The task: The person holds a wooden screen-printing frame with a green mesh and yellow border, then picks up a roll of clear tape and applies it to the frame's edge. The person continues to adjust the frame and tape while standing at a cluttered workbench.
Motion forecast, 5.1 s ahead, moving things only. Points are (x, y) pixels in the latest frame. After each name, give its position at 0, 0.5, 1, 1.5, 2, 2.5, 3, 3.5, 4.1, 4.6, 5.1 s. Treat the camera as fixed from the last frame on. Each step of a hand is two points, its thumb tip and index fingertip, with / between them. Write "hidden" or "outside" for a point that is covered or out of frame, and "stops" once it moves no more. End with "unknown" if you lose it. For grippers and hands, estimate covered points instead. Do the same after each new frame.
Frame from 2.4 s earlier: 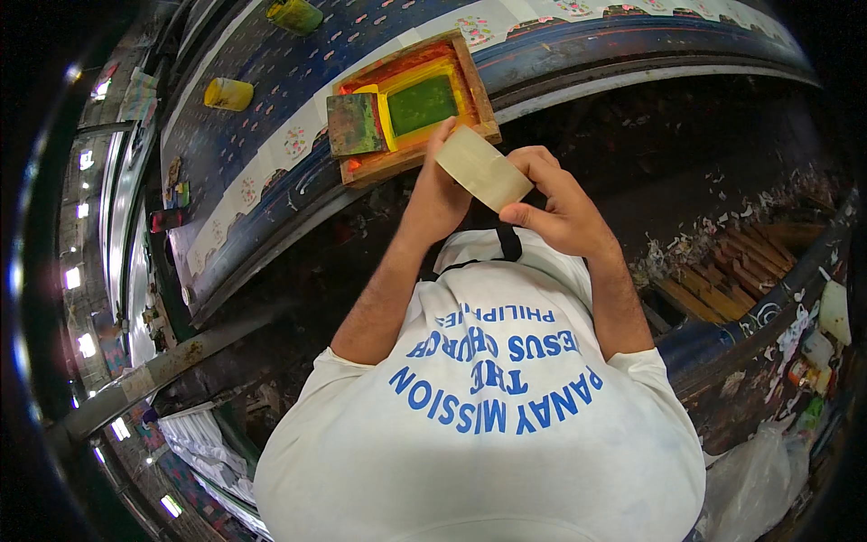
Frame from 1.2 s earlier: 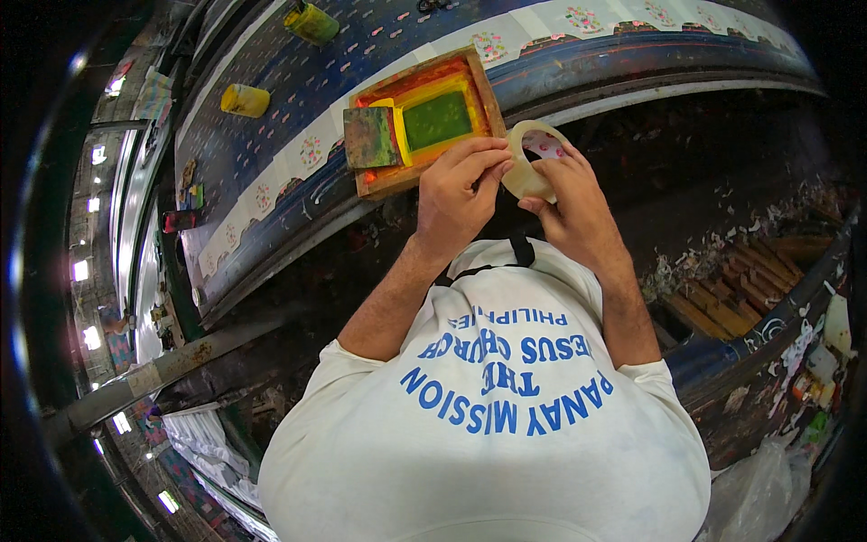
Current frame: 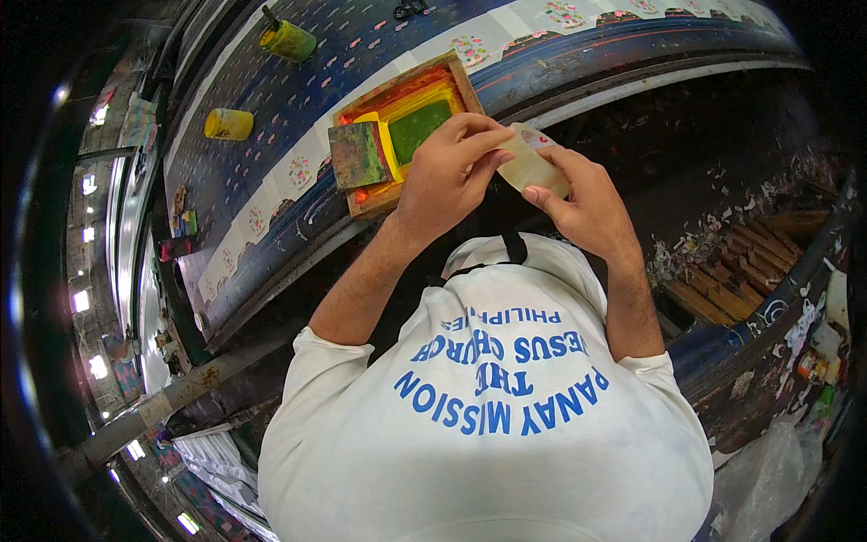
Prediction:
roll of clear tape: (532, 161) (537, 171) (543, 201) (548, 208) (545, 212) (543, 204) (540, 198) (550, 197) (552, 198) (568, 196) (567, 190)
left hand: (504, 156)/(510, 133) (512, 159)/(510, 152) (514, 171)/(513, 167) (522, 182)/(523, 164) (520, 179)/(517, 175) (520, 182)/(518, 174) (514, 178)/(514, 169) (522, 187)/(522, 173) (525, 183)/(524, 174) (533, 178)/(539, 153) (545, 168)/(546, 162)
right hand: (527, 193)/(535, 157) (530, 204)/(537, 166) (533, 199)/(538, 179) (542, 204)/(545, 189) (538, 213)/(543, 196) (540, 210)/(543, 185) (535, 207)/(540, 177) (544, 205)/(549, 177) (549, 208)/(553, 181) (569, 196)/(568, 179) (566, 190)/(568, 170)

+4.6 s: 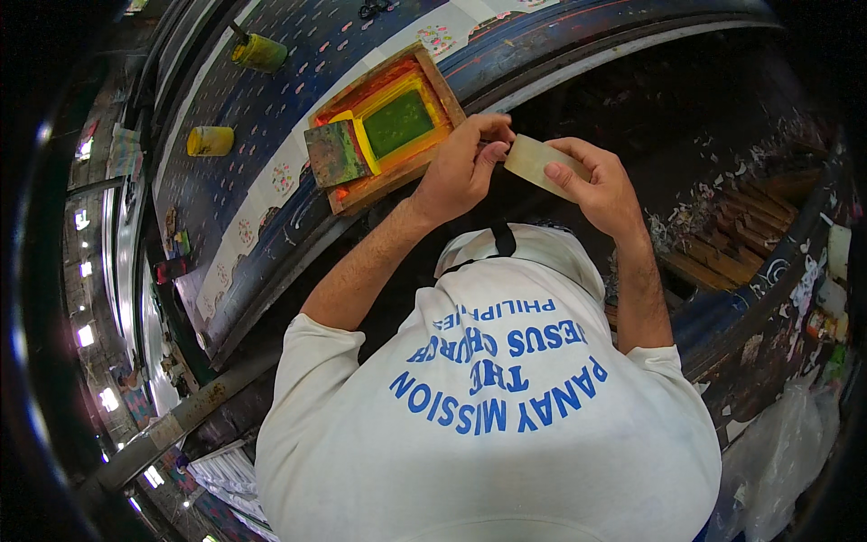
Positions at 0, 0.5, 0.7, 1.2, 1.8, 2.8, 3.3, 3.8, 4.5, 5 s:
roll of clear tape: (546, 167) (544, 160) (544, 154) (547, 147) (538, 150) (538, 141) (632, 147) (597, 130) (580, 136) (582, 138)
left hand: (508, 152)/(510, 126) (518, 140)/(519, 135) (518, 132)/(515, 131) (516, 131)/(511, 115) (507, 133)/(505, 128) (478, 94)/(484, 93) (415, 84)/(415, 74) (543, 177)/(532, 169) (513, 161)/(527, 114) (531, 182)/(537, 174)
right hand: (546, 165)/(544, 149) (542, 160)/(543, 141) (542, 154)/(542, 138) (542, 148)/(544, 132) (530, 163)/(533, 134) (537, 188)/(561, 114) (627, 174)/(648, 122) (596, 172)/(620, 102) (577, 183)/(594, 105) (580, 186)/(600, 108)

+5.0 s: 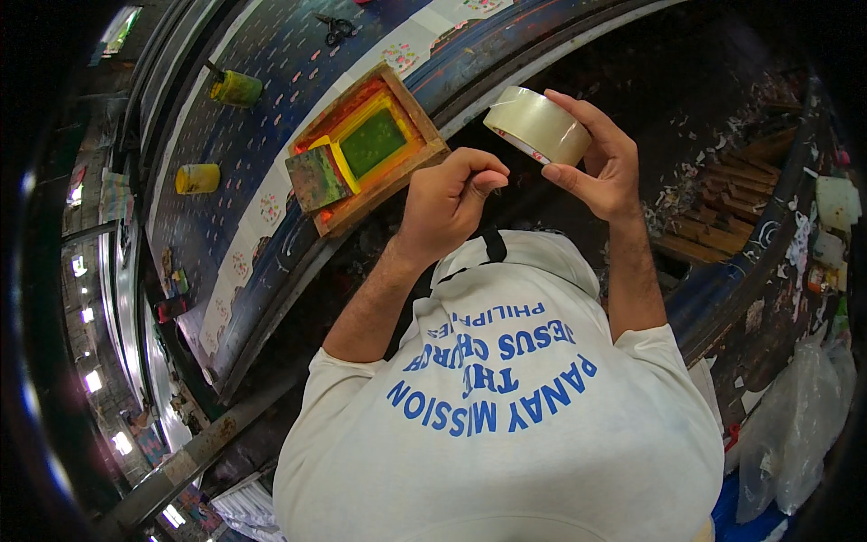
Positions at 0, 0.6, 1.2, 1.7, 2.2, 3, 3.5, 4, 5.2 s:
roll of clear tape: (536, 127) (543, 134) (543, 143) (546, 145) (539, 165) (555, 139) (530, 177) (451, 195) (460, 162)
strip of clear tape: hidden hidden hidden hidden hidden hidden (483, 173) (416, 215) (416, 196)
left hand: (496, 179)/(501, 170) (482, 192)/(491, 175) (506, 210)/(510, 177) (485, 141)/(489, 113) (483, 131)/(485, 134) (479, 97)/(477, 98) (456, 164)/(455, 165) (383, 224)/(384, 228) (372, 218)/(370, 218)
right hand: (542, 174)/(549, 96) (544, 180)/(552, 102) (544, 184)/(553, 106) (548, 189)/(555, 112) (542, 210)/(534, 133) (539, 174)/(550, 99) (514, 210)/(518, 147) (457, 200)/(447, 177) (466, 169)/(466, 150)

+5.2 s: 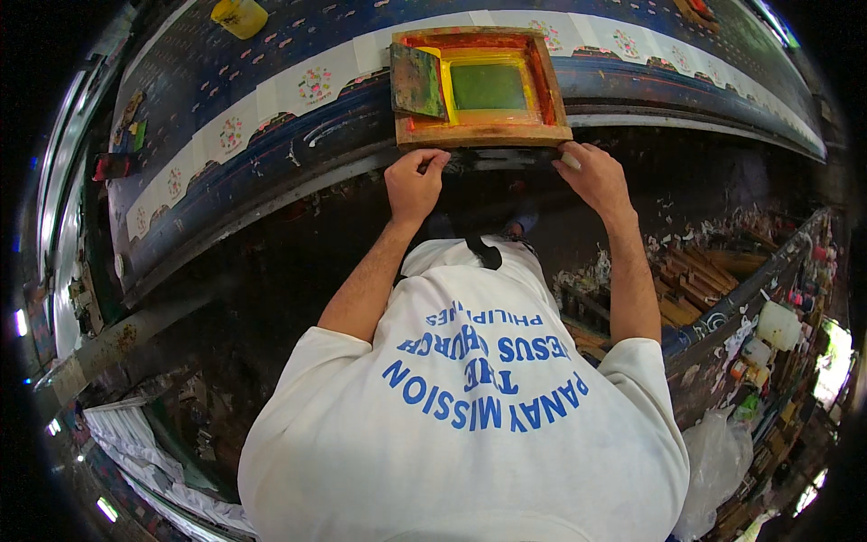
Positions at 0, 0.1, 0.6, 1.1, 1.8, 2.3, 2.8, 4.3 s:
roll of clear tape: (570, 159) (568, 162) (580, 167) (699, 317) (764, 158) outside (599, 3) (599, 3)
strip of clear tape: (501, 160) (499, 162) (503, 168) (507, 483) (369, 462) (708, 157) (663, 151) (496, 166)
left hand: (444, 155)/(440, 154) (444, 157)/(440, 155) (444, 160)/(440, 159) (174, 481)/(166, 434) (137, 381)/(114, 321) outside (575, 5)/outside (442, 172)/(439, 169)
right hand: (558, 164)/(565, 149) (557, 167)/(563, 150) (564, 172)/(576, 164) (674, 389)/(703, 384) (767, 146)/(778, 130) outside (786, 166)/(783, 158) (543, 167)/(547, 162)

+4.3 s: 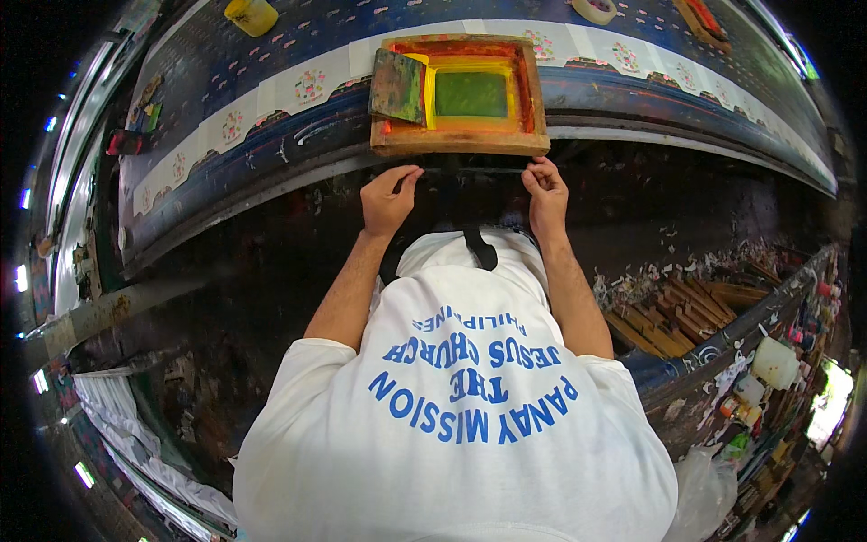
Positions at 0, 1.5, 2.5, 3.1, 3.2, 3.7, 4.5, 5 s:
strip of clear tape: (473, 169) (477, 158) stops
left hand: (417, 173)/(414, 169) (423, 157)/(419, 153) (426, 156)/(421, 151) (427, 154)/(421, 151) (426, 154)/(420, 150) (427, 154)/(418, 151) (423, 159)/(405, 162) (433, 153)/(420, 128)
right hand: (524, 173)/(528, 169) (527, 160)/(534, 161) (531, 160)/(537, 160) (530, 160)/(536, 160) (530, 159)/(536, 159) (531, 157)/(536, 158) (530, 159)/(536, 156) (539, 159)/(537, 154)

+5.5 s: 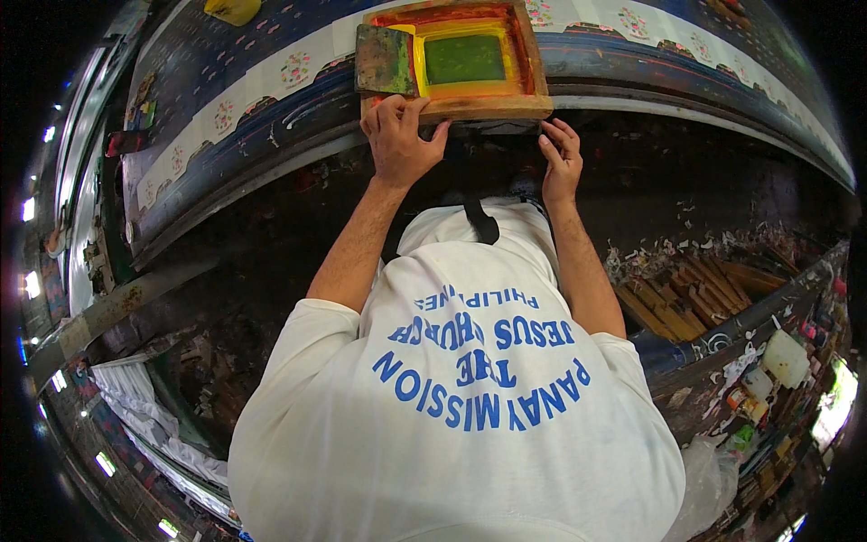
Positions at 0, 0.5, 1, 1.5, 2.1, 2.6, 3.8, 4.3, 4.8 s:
wooden screen-printing frame with green mesh: (454, 61) (453, 61) (452, 62) (453, 61) (453, 62) (453, 62) (486, 82) stops
strip of clear tape: (490, 127) (469, 125) (459, 121) (460, 120) (465, 122) (466, 119) (524, 135) stops
paint-stained squeegee with yellow blade: (387, 61) (386, 60) (390, 60) (390, 60) (389, 60) (391, 59) (428, 99) stops
left hand: (444, 127)/(427, 100) (427, 136)/(425, 105) (437, 129)/(419, 110) (442, 122)/(368, 99) (418, 126)/(359, 101) (403, 123)/(366, 100) (455, 146)/(416, 115) (458, 149)/(413, 119) (461, 150)/(417, 117)
right hand: (541, 137)/(543, 124) (503, 142)/(518, 103) (469, 118)/(504, 73) (466, 118)/(522, 73) (531, 117)/(554, 83) (537, 138)/(549, 122) (581, 111)/(569, 103) (607, 109)/(583, 102) (604, 110)/(585, 101)

